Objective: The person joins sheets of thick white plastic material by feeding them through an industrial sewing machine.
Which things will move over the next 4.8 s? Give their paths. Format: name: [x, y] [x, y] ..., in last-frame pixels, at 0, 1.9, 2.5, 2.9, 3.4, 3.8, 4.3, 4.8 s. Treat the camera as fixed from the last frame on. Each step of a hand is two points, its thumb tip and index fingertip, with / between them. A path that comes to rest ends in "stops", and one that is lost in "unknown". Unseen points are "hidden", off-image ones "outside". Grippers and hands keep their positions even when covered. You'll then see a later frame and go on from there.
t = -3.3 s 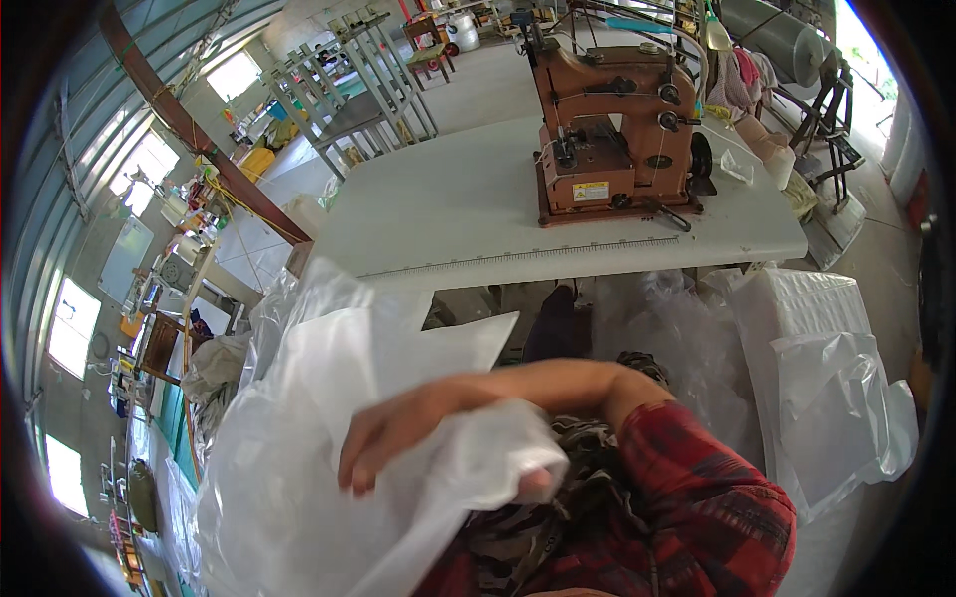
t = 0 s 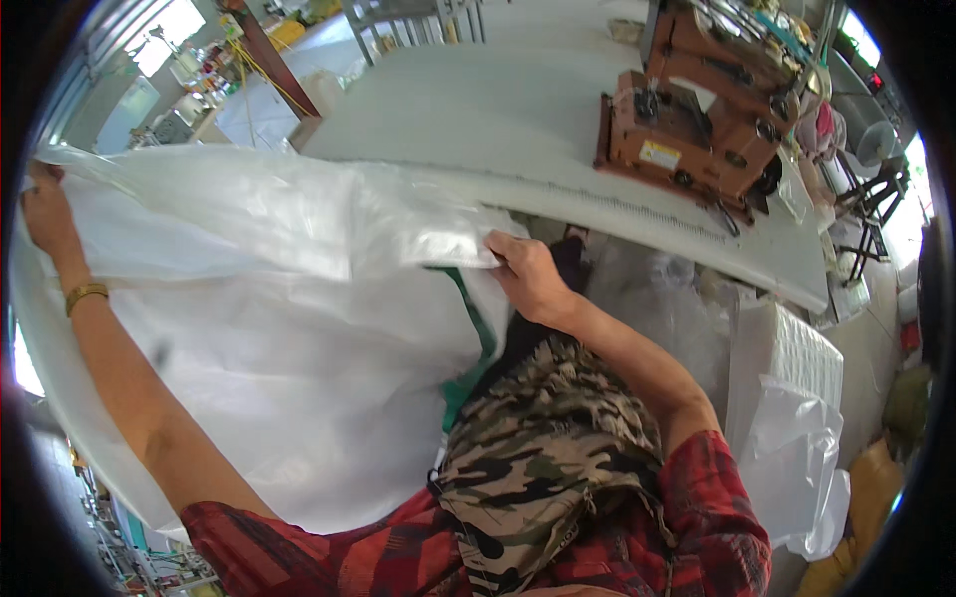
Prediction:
large white woven plastic sheet: [284, 313] [356, 265] [456, 275] [514, 302] [588, 299] [611, 313] [594, 314] [496, 310]
glossy white plastic sheet: [792, 463] [792, 463] [792, 463] [792, 463] [792, 463] [792, 463] [796, 474] [818, 436]
right hand: [485, 265]/[484, 250] [429, 340]/[446, 305] [593, 186]/[587, 157] [602, 285]/[603, 204] [652, 370]/[673, 341] [800, 462]/[826, 459] [767, 532]/[789, 521] [881, 474]/[887, 452]

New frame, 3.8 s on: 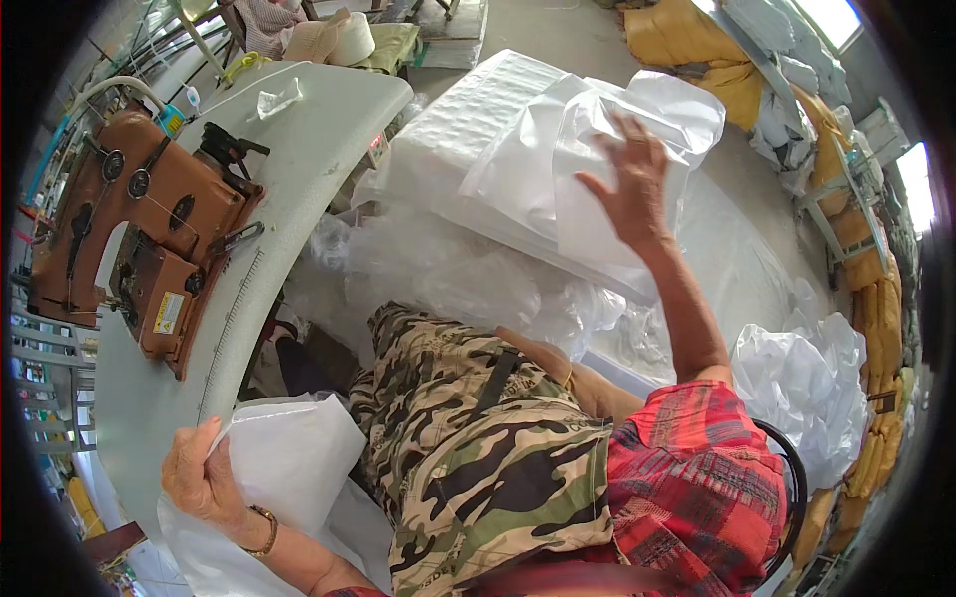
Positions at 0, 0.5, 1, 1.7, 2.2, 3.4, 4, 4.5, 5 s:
large white woven plastic sheet: [284, 485] [285, 499] [294, 539] [296, 584] [294, 592] [294, 592] [294, 592] outside [351, 558]
glossy white plastic sheet: [597, 164] [603, 164] [545, 176] [340, 309] [249, 563] [260, 441] [203, 406] [174, 442] [193, 470]
left hand: [224, 438]/[211, 424] [232, 459]/[223, 444] [384, 423]/[331, 367] [230, 461]/[219, 453] unknown
right hand: [583, 177]/[599, 136] [660, 217]/[659, 186] [678, 81]/[645, 54] [418, 306]/[411, 265] [332, 519]/[353, 536] [359, 311]/[341, 230] [264, 284]/[276, 296] [224, 268]/[249, 285] [198, 315]/[230, 327]

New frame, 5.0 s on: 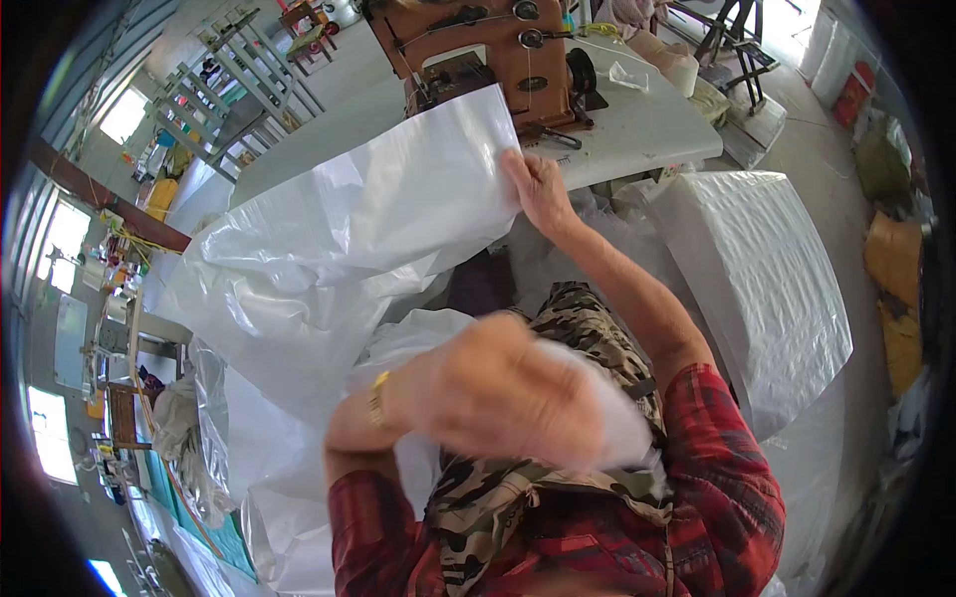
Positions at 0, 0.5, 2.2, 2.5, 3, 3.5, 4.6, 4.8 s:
large white woven plastic sheet: [418, 403] [495, 310] [498, 310] [477, 287] [461, 277] [443, 295] [395, 204] [390, 208]
glossy white plastic sheet: [351, 239] [306, 288] [302, 277] [274, 296] [257, 303] [296, 285] [576, 182] [564, 179]
left hand: [552, 454]/[580, 447] [517, 217]/[502, 203] [515, 238]/[490, 227] [450, 250]/[427, 244] [435, 228]/[426, 178] [489, 211]/[452, 212] [335, 60]/[324, 55] [338, 63]/[329, 56]
right hand: [508, 149]/[513, 179] [533, 288]/[523, 247] [542, 204]/[550, 202] [580, 185]/[584, 181] [563, 173]/[578, 169] [482, 207]/[504, 184] [526, 243]/[531, 230] [493, 224]/[489, 226]

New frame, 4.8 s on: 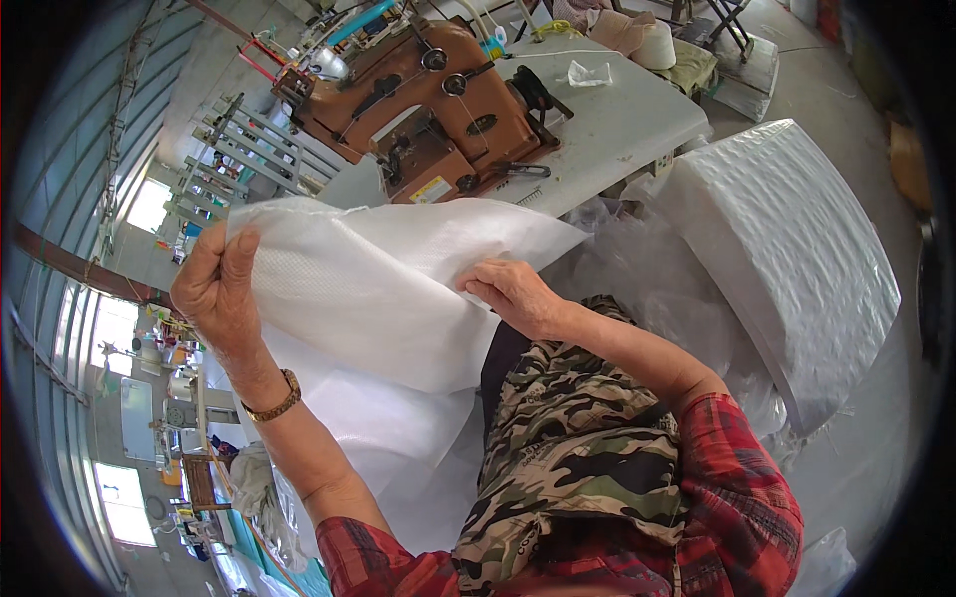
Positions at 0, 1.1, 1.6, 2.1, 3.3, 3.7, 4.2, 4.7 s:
large white woven plastic sheet: [366, 298] [374, 313] [387, 335] [380, 325] [394, 330] [384, 331] [487, 358] [493, 373]
glossy white plastic sheet: [508, 236] [500, 252] [488, 253] [497, 250] [394, 415] [394, 421] [328, 394] [333, 382]
left hand: [249, 231]/[245, 220] [242, 258]/[239, 255] [227, 272]/[237, 274] [240, 282]/[246, 279] [261, 334]/[266, 332] [272, 271]/[266, 283] [450, 261]/[444, 286] [470, 284]/[457, 308]
right hand: [468, 286]/[467, 287] [488, 285]/[507, 304] [501, 436]/[476, 406] [415, 319]/[409, 299] [460, 262]/[455, 232] [462, 286]/[482, 277] [559, 342]/[579, 343] [476, 308]/[460, 243]

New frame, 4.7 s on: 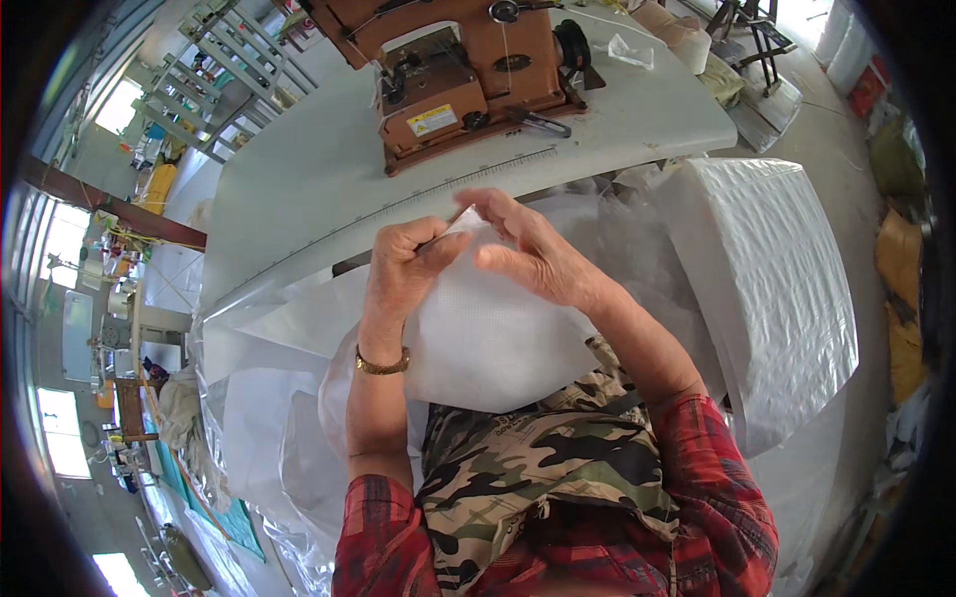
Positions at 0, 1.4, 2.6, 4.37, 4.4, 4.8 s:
large white woven plastic sheet: [478, 343] [467, 329] [441, 291] [426, 233] [426, 233] [420, 228]
glossy white plastic sheet: [284, 328] [290, 321] [258, 320] [256, 278] stops
left hand: [466, 234]/[443, 257] [475, 202]/[461, 225] [433, 119]/[421, 147] [381, 102]/[374, 107] stops
right hand: [486, 267]/[469, 184] [538, 299]/[535, 246] [482, 193]/[464, 120] [410, 120]/[403, 111] stops

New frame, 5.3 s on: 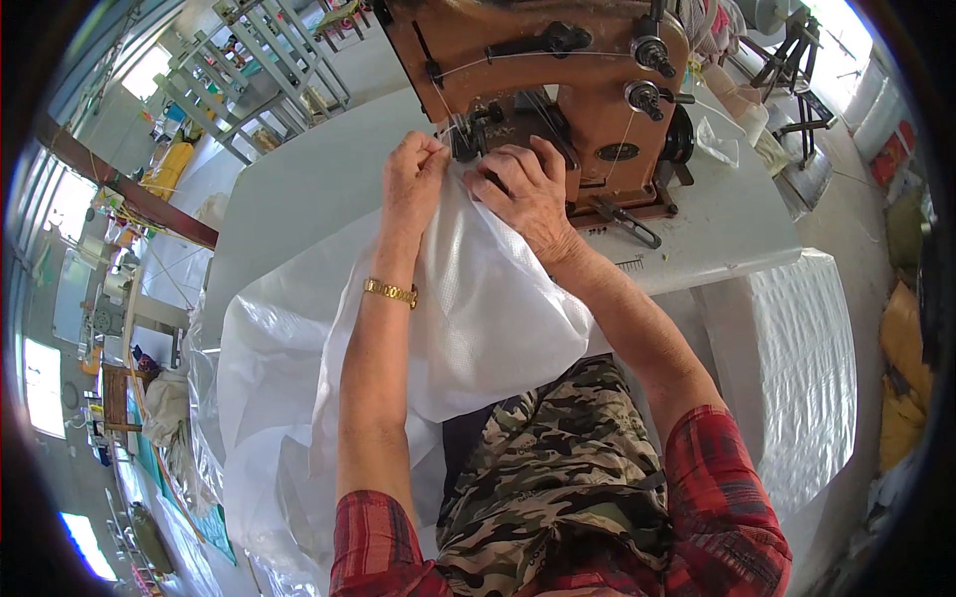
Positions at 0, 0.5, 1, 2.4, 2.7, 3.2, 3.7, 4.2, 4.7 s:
large white woven plastic sheet: [471, 313] [469, 318] [477, 314] [336, 424] [336, 424] [348, 379] [285, 306] [332, 355] [360, 362]
glossy white plastic sheet: [276, 336] [278, 334] [283, 334] hidden hidden hidden [572, 364] [576, 415] [541, 445]
left hand: [445, 151]/[436, 155] [443, 142]/[436, 144] [444, 139]/[436, 141] [389, 516]/[377, 520] [400, 541]/[413, 532] [404, 522]/[416, 520] [108, 442]/[107, 440] [283, 374]/[287, 348] [348, 264]/[341, 241]
right hand: [484, 198]/[471, 182] [483, 197]/[472, 174] [486, 194]/[476, 168] [572, 190]/[561, 163] [632, 263]/[624, 248] [585, 302]/[591, 285] [497, 439]/[482, 402] [514, 482]/[489, 433] [424, 506]/[418, 487]

